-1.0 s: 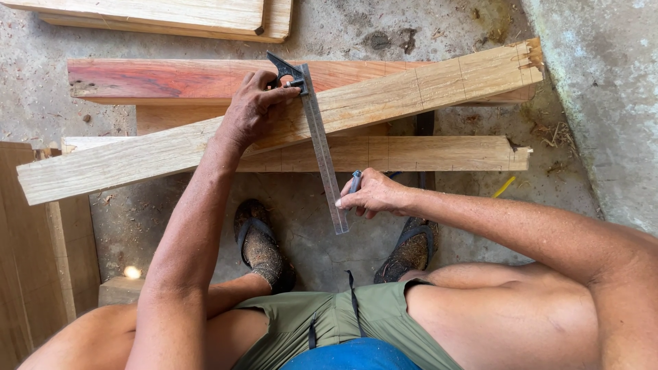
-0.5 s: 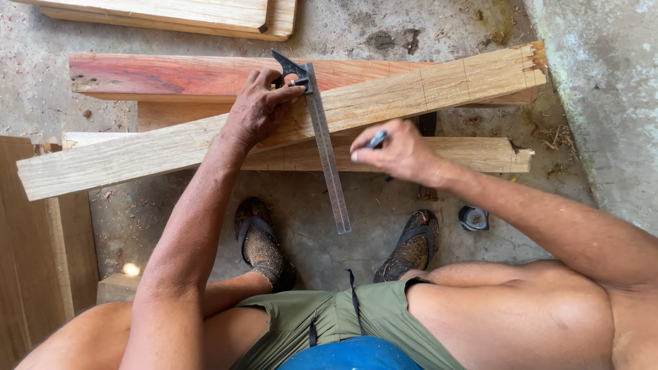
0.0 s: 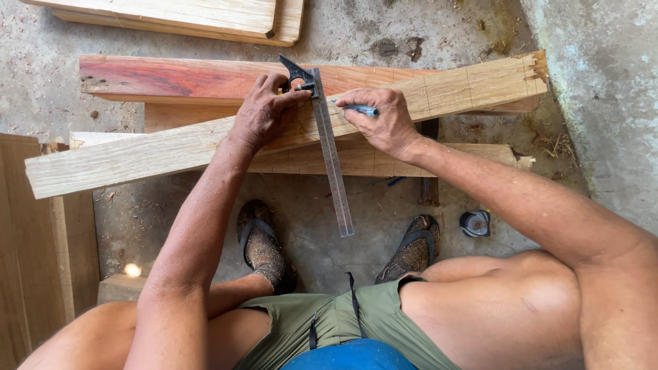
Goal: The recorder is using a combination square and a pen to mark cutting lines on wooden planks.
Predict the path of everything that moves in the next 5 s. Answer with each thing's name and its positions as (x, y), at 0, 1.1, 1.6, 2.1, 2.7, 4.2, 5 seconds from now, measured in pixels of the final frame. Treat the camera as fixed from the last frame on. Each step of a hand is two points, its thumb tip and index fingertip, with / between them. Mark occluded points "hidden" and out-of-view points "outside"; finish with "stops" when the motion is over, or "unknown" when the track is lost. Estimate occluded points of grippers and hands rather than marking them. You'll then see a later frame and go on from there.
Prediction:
combination square: (324, 128) (307, 127) (295, 132) (295, 130) (295, 132) (268, 142) (315, 131)
blue-grey pen: (359, 109) (346, 181) (336, 187) (336, 186) (339, 167) (363, 119) (384, 90)
long pale wooden plank with marked lines: (300, 121) (300, 121) (300, 121) (300, 121) (300, 121) (312, 123) (341, 109)
left hand: (295, 107)/(309, 93) (280, 97)/(289, 90) (268, 107)/(277, 96) (266, 107)/(276, 95) (267, 107)/(277, 95) (234, 125)/(246, 107) (280, 111)/(295, 94)
right hand: (343, 112)/(339, 107) (322, 199)/(323, 196) (313, 203)/(317, 204) (313, 201)/(316, 200) (324, 190)/(325, 184) (357, 147)/(339, 96) (363, 93)/(368, 81)

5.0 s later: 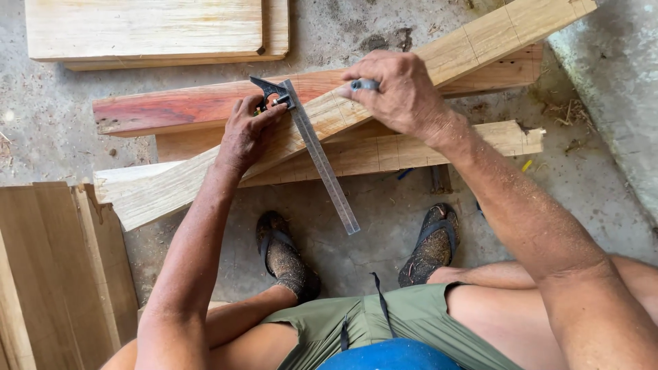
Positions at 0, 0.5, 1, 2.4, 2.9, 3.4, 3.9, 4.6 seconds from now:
combination square: (308, 136) (309, 135) (306, 132) (265, 150) stops
blue-grey pen: (362, 85) (348, 90) (328, 106) (311, 183) stops
left hand: (271, 123)/(283, 104) (274, 120)/(284, 103) (269, 122)/(281, 101) (234, 135)/(237, 121) stops
right hand: (342, 92)/(346, 80) (319, 94)/(322, 92) (311, 109)/(308, 105) (297, 199)/(297, 197) stops

